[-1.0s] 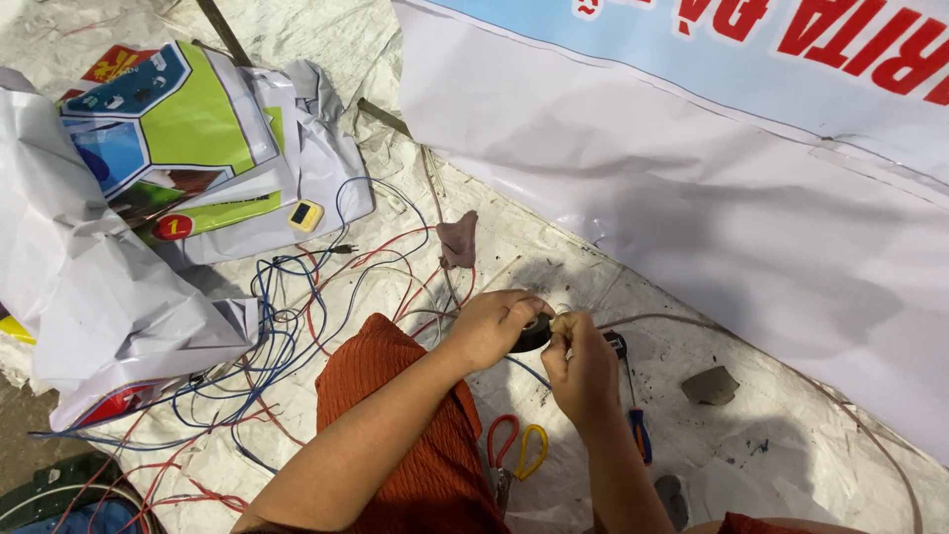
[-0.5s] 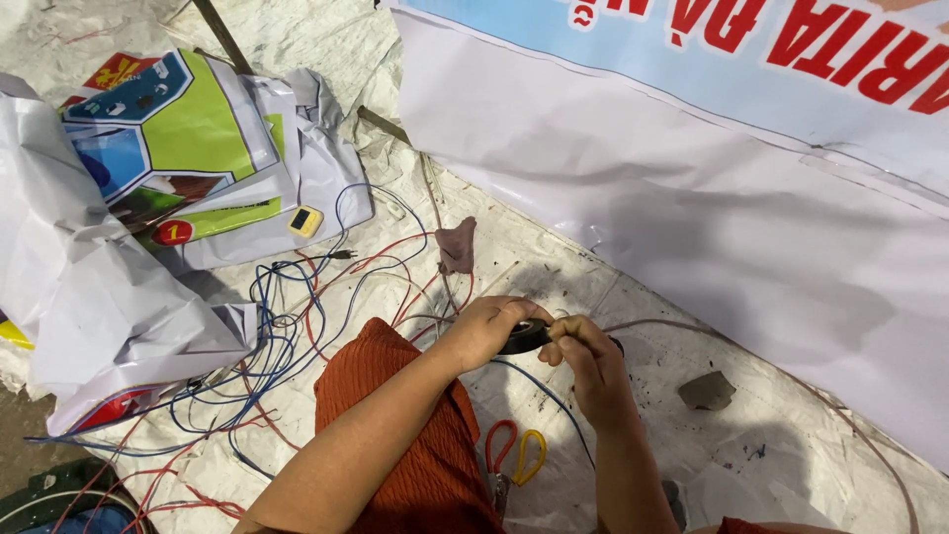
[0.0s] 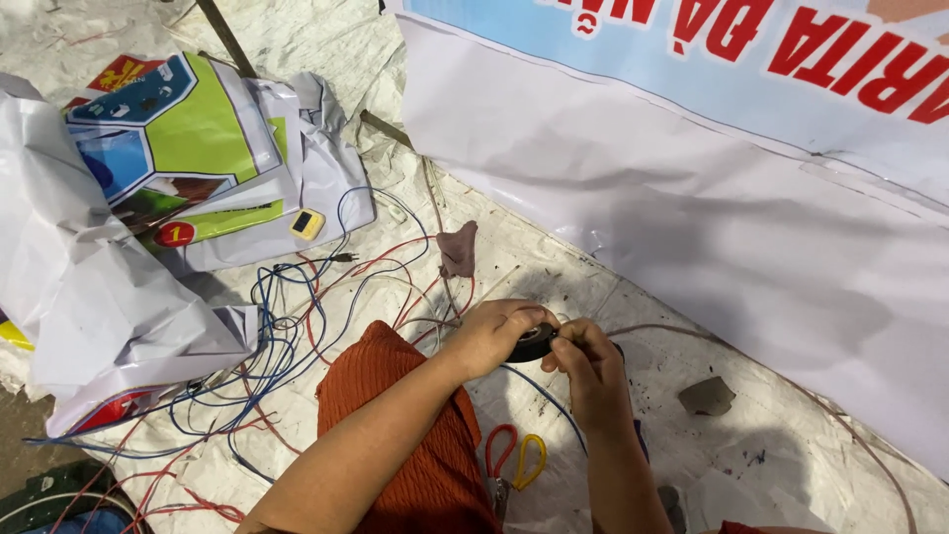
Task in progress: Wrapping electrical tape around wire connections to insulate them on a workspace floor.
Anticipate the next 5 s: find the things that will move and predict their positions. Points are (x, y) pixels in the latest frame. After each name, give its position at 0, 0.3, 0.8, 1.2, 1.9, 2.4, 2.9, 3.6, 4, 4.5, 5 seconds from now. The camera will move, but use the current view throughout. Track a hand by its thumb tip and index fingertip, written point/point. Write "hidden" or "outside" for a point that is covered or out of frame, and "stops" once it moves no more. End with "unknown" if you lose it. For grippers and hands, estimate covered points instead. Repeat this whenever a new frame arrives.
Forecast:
black electrical tape roll: (531, 343) (529, 342) (523, 337) (527, 339) (531, 338) (530, 340) (530, 341) (530, 337) (536, 342) (531, 336) (534, 323)
spliced electrical wires: (555, 335) (559, 332) (563, 329) (555, 326) (561, 324) (562, 326) (562, 329) (560, 332) (564, 326) (560, 334) (530, 316)
left hand: (541, 313)/(551, 316) (532, 320)/(559, 327) (523, 306)/(553, 323) (529, 306)/(551, 321) (536, 306)/(556, 327) (538, 306)/(555, 326) (541, 307)/(557, 324) (534, 301)/(554, 321) (544, 308)/(560, 326) (530, 300)/(558, 318) (550, 312)/(549, 291)
right hand: (561, 340)/(555, 350) (575, 339)/(570, 336) (596, 327)/(583, 321) (562, 347)/(560, 325) (569, 331)/(566, 336) (572, 334)/(570, 358) (576, 336)/(567, 347) (592, 343)/(570, 347) (572, 335)/(566, 354) (598, 336)/(572, 341) (540, 341)/(538, 338)

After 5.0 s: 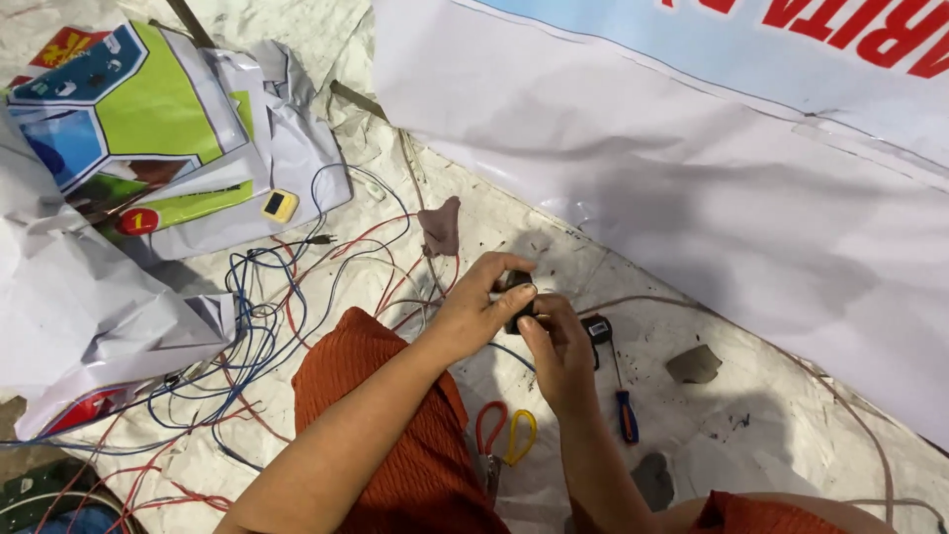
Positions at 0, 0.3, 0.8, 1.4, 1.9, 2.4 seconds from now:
black electrical tape roll: (517, 301) (519, 308) (519, 315) (519, 324) (529, 328) (538, 325)
left hand: (533, 290)/(533, 268) (530, 297)/(533, 281) (520, 287)/(520, 283) (518, 283)/(517, 290) (516, 304)/(515, 299) (514, 321)/(517, 307)
right hand: (525, 319)/(522, 316) (526, 318)/(526, 319) (519, 325)/(522, 327) (521, 330)/(523, 333) (533, 335)/(532, 335) (539, 337)/(542, 335)

